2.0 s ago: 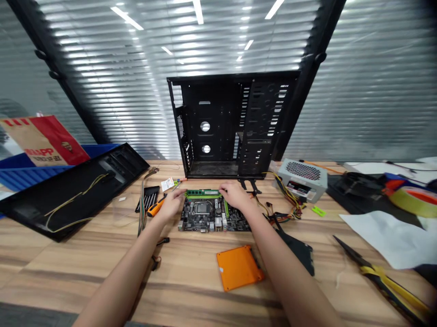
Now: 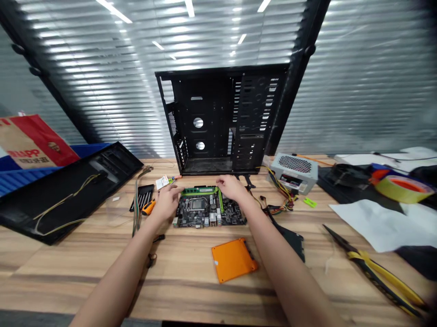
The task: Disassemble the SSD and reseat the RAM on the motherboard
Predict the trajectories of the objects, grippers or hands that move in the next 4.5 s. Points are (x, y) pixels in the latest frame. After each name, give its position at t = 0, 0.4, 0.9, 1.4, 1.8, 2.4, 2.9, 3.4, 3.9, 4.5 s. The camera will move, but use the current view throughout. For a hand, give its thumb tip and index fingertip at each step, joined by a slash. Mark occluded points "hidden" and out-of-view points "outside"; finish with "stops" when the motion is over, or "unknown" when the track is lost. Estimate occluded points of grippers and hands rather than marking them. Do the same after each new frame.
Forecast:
left hand: (177, 193)/(184, 189) (178, 192)/(178, 195) (179, 193)/(180, 193) (179, 195)/(186, 188) (179, 196)/(188, 189) (175, 202)/(188, 189) (177, 200)/(191, 188) (178, 203)/(193, 189) (176, 199)/(189, 185) (176, 196)/(181, 196)
right hand: (219, 184)/(216, 184) (214, 183)/(220, 189) (212, 184)/(221, 189) (213, 185)/(217, 191) (213, 185)/(214, 190) (212, 185)/(219, 189) (210, 187)/(221, 193) (210, 187)/(220, 190) (206, 181)/(213, 180) (186, 184)/(192, 171)

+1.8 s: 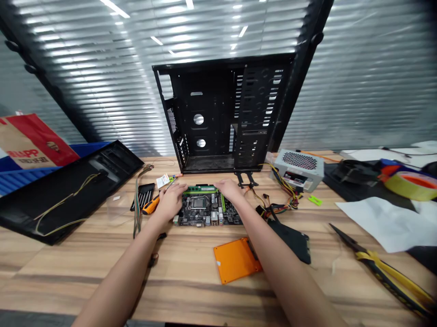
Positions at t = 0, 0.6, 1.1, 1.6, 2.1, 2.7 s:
left hand: (180, 195)/(189, 188) (176, 201)/(189, 188) (178, 198)/(192, 186) (179, 202)/(194, 188) (176, 197)/(190, 183) (177, 195)/(182, 194)
right hand: (214, 184)/(216, 189) (214, 183)/(221, 187) (211, 185)/(222, 191) (212, 186)/(222, 188) (207, 179)/(215, 178) (187, 182)/(193, 169)

